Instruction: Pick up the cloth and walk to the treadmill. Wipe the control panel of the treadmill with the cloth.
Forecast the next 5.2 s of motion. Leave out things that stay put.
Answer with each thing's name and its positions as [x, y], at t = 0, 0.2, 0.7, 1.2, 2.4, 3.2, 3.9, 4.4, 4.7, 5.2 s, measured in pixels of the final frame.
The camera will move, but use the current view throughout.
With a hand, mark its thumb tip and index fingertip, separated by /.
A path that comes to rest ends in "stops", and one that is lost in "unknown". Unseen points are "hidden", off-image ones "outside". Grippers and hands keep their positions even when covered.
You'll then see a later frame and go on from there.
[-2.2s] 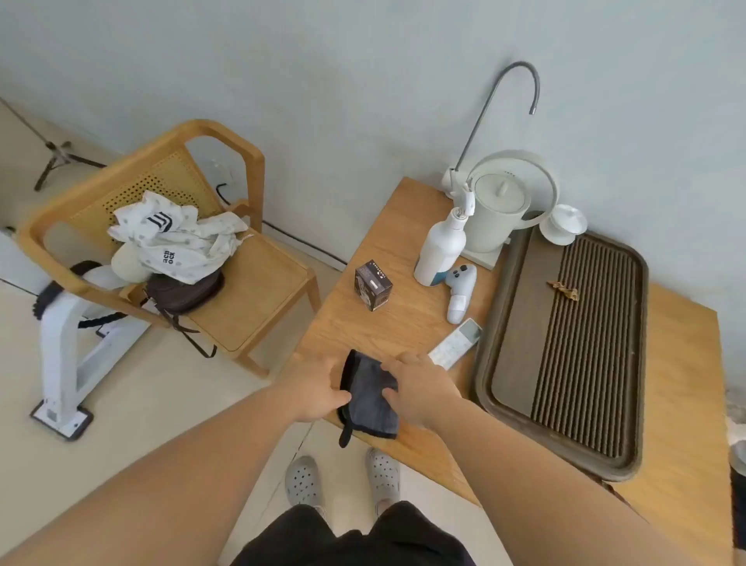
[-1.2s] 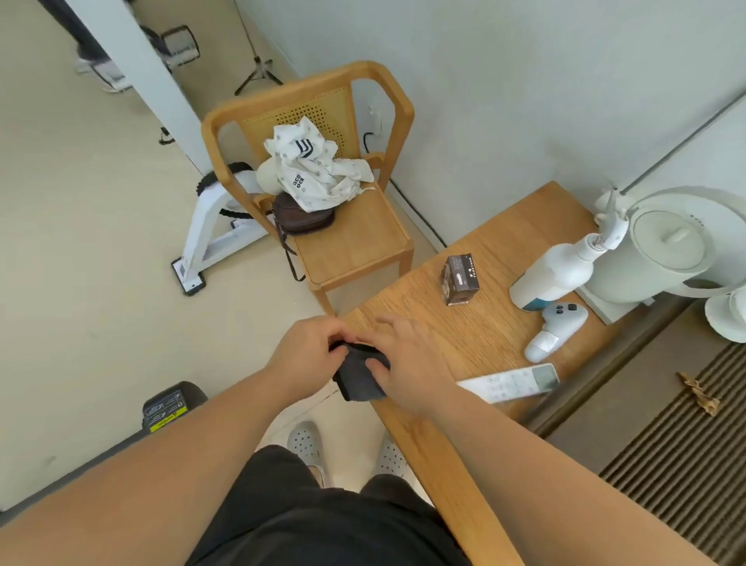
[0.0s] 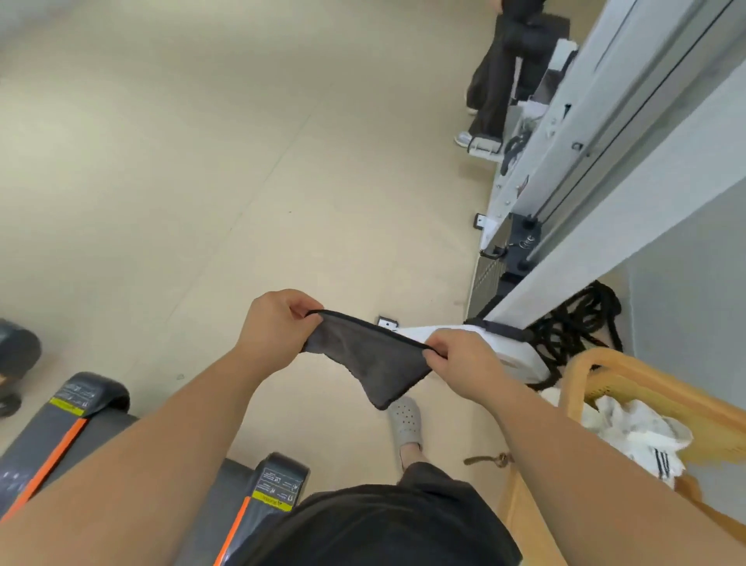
dark gray cleaning cloth: [373, 356] [341, 279] [191, 245] outside hidden hidden hidden hidden hidden hidden
left hand: [312, 316]/[323, 313] [278, 273]/[287, 267] [136, 269]/[128, 266] outside unknown
right hand: [429, 353]/[429, 358] [399, 285]/[393, 289] [235, 205]/[235, 205] outside unknown

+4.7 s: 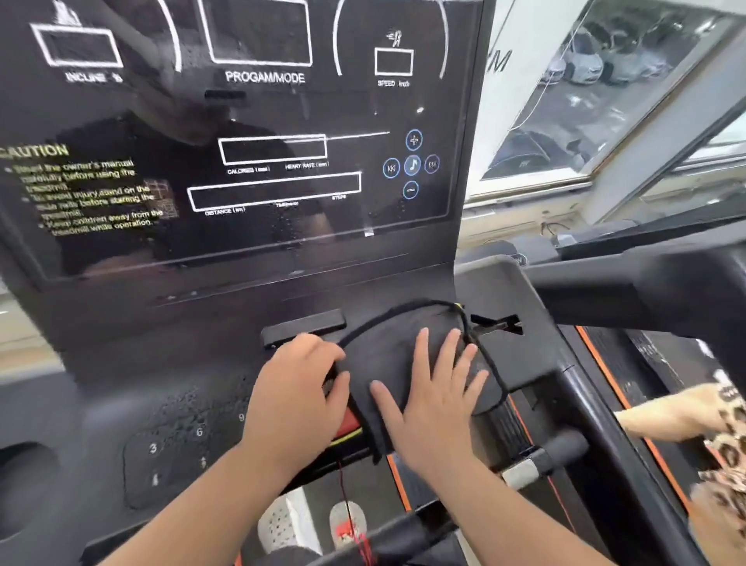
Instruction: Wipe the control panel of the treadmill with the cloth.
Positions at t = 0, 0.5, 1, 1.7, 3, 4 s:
dark gray cleaning cloth: [417, 373] [419, 346] [440, 362] [441, 367] [412, 358] [437, 382]
left hand: [341, 376]/[339, 366] [303, 406]/[275, 386] [306, 406]/[273, 386] [300, 406]/[271, 389] stops
right hand: [376, 379]/[423, 334] [359, 351]/[405, 278] [398, 402]/[411, 319] [407, 407]/[402, 341] [356, 370]/[364, 304] [405, 419]/[388, 368]

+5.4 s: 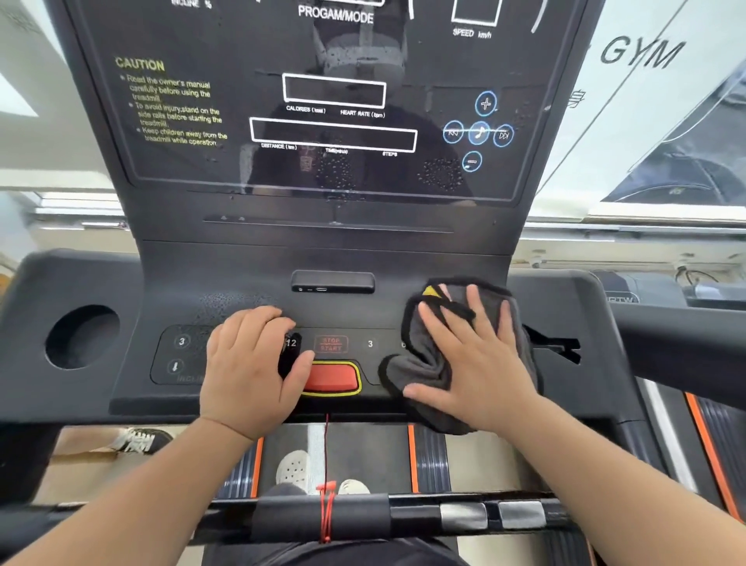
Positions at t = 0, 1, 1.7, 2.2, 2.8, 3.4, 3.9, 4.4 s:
dark gray cleaning cloth: [459, 352] [409, 360] [369, 357] [324, 363] [264, 362] [224, 358] [211, 362] [213, 348]
left hand: [303, 349]/[283, 331] [302, 349]/[285, 329] [221, 350]/[223, 325] [128, 324]/[131, 288] [118, 314]/[131, 288] [96, 298]/[127, 286] [89, 295]/[125, 286] [83, 292]/[124, 286]
right hand: [405, 383]/[424, 304] [350, 363]/[375, 301] [310, 334]/[376, 297] [258, 338]/[329, 313] [200, 377]/[262, 318] [160, 394]/[189, 330] [151, 407]/[172, 338] [154, 301]/[237, 262]

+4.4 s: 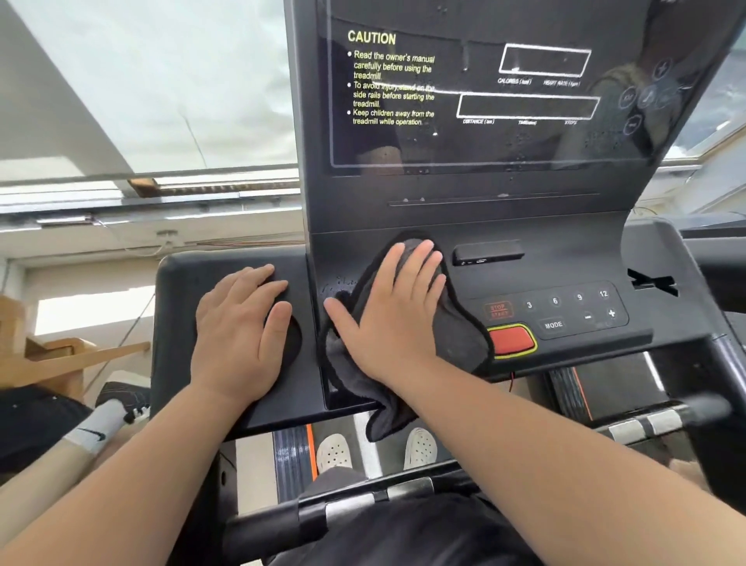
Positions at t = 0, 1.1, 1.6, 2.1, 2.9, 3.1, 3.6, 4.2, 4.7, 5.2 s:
dark gray cleaning cloth: [402, 333] [444, 351] [385, 362] [398, 334] [384, 354] [467, 336] [399, 360] [469, 354] [589, 311] [601, 315]
left hand: [278, 296]/[280, 285] [275, 296]/[276, 282] [280, 297]/[277, 280] [285, 300]/[276, 283] [303, 308]/[282, 279] [306, 317]/[283, 277] [296, 324]/[276, 287] [403, 339]/[373, 305] [431, 331]/[401, 302] [479, 309]/[429, 314]
right hand: [332, 296]/[399, 245] [383, 379]/[389, 312] [316, 401]/[310, 331] [322, 343]/[336, 274] [318, 374]/[313, 311] [407, 337]/[417, 280] [336, 380]/[331, 316] [407, 373]/[411, 313] [554, 272]/[586, 251] [567, 299]/[576, 254]

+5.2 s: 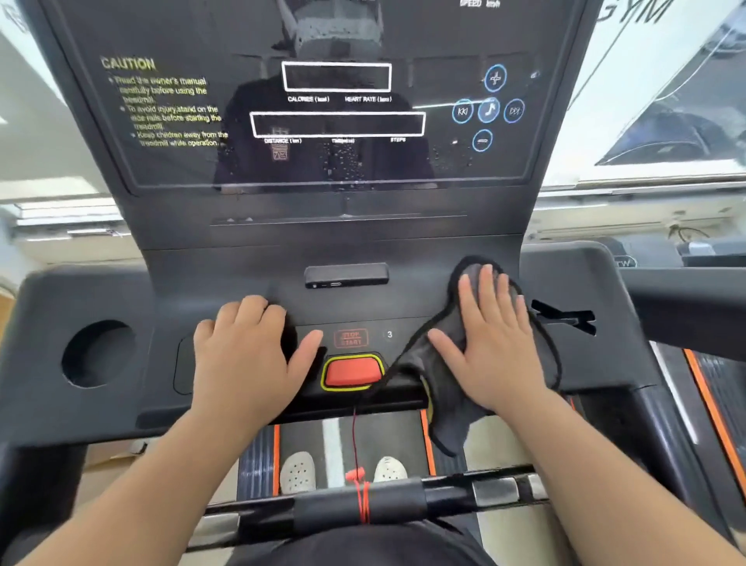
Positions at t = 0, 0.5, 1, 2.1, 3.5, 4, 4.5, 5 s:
dark gray cleaning cloth: [480, 350] [478, 334] [493, 195] outside [490, 150] [437, 63] [474, 132] [375, 82]
left hand: [312, 335]/[274, 336] [336, 317]/[295, 290] [357, 224]/[333, 162] [355, 179]/[333, 141] [356, 188]/[337, 184] [310, 191]/[283, 129] [259, 180]/[230, 112] [224, 148]/[196, 87]
right hand: [435, 329]/[466, 280] [433, 309]/[465, 254] [449, 192]/[469, 119] outside [423, 167]/[456, 54] [348, 78]/outside [405, 124]/[482, 8] [307, 89]/outside

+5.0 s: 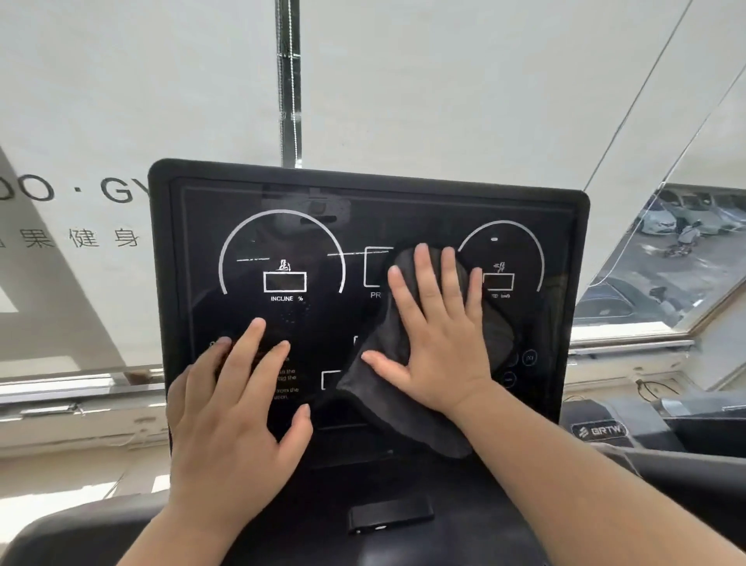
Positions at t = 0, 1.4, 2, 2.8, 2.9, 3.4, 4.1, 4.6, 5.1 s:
dark gray cleaning cloth: [425, 348] [463, 324] [366, 361] [323, 306] [313, 343] [401, 317] [333, 401] [296, 277] [337, 373]
left hand: [301, 410]/[278, 353] [299, 411]/[272, 344] [245, 390]/[192, 323] [156, 391]/[161, 310] [173, 386]/[171, 314] [141, 395]/[157, 318] [196, 404]/[192, 343] [109, 388]/[154, 324] [109, 380]/[156, 323]
right hand: [367, 348]/[396, 267] [403, 319]/[431, 243] [307, 377]/[308, 298] [247, 321]/[259, 225] [242, 364]/[239, 278] [342, 296]/[349, 232] [283, 433]/[256, 372] [209, 283]/[227, 187] [286, 402]/[256, 328]

